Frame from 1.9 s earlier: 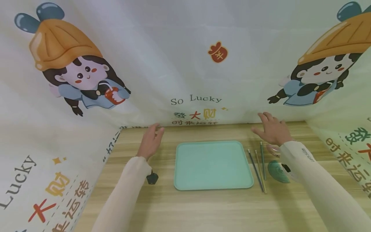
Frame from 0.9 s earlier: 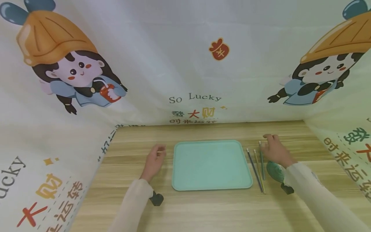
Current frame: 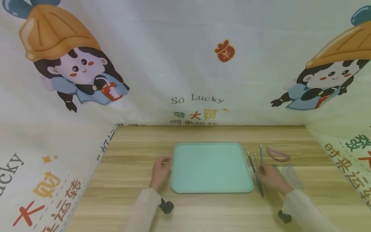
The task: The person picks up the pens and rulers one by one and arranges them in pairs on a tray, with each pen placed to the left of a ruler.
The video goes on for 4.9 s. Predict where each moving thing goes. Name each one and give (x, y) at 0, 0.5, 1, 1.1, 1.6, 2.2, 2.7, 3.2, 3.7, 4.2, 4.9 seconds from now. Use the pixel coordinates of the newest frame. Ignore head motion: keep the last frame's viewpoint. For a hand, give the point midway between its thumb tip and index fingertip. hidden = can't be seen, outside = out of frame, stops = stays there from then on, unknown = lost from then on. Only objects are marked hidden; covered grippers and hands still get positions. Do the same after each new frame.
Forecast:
dark blue pencil: (256, 174) (256, 174) (255, 173) (255, 173) (255, 173) (255, 173) (254, 173) (255, 173) (256, 173) (256, 173) (251, 166)
left hand: (167, 156) (168, 160) (169, 161) (169, 161) (169, 163) stops
right hand: (246, 168) (247, 170) (248, 173) stops

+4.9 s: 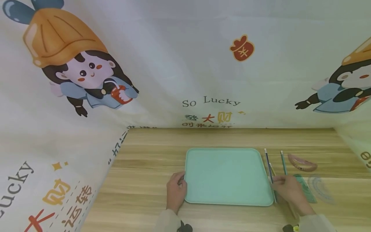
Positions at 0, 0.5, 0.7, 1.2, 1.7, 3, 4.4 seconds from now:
dark blue pencil: (271, 175) (258, 175) (254, 177) (241, 179) (228, 182) (208, 180) (193, 178)
right hand: (262, 177) (249, 176) (245, 177) (233, 179) (221, 182) (202, 179) (187, 177)

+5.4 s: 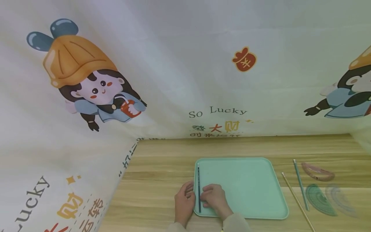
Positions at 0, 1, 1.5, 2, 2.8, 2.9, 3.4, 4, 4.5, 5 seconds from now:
right hand: (196, 188) (201, 186) (205, 187) (210, 187) (220, 191) (222, 192) (231, 195) (236, 196) (243, 197) (251, 196)

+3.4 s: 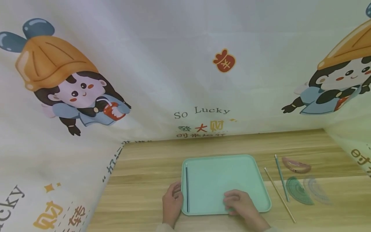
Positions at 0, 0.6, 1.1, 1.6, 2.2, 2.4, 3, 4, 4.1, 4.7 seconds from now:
right hand: (217, 192) (223, 194) (228, 194) (236, 192) (248, 191) (252, 191) (261, 192) (270, 192) (271, 192) (276, 190)

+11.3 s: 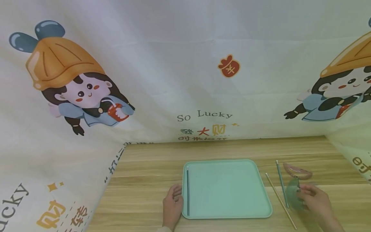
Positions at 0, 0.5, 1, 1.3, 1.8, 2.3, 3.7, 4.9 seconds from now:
green translucent protractor: (294, 194) (291, 194) (285, 196) (280, 195) (273, 196) (268, 195) (259, 195) (238, 193)
right hand: (286, 184) (283, 183) (277, 183) (272, 184) (266, 185) (261, 184) (251, 184) (232, 183)

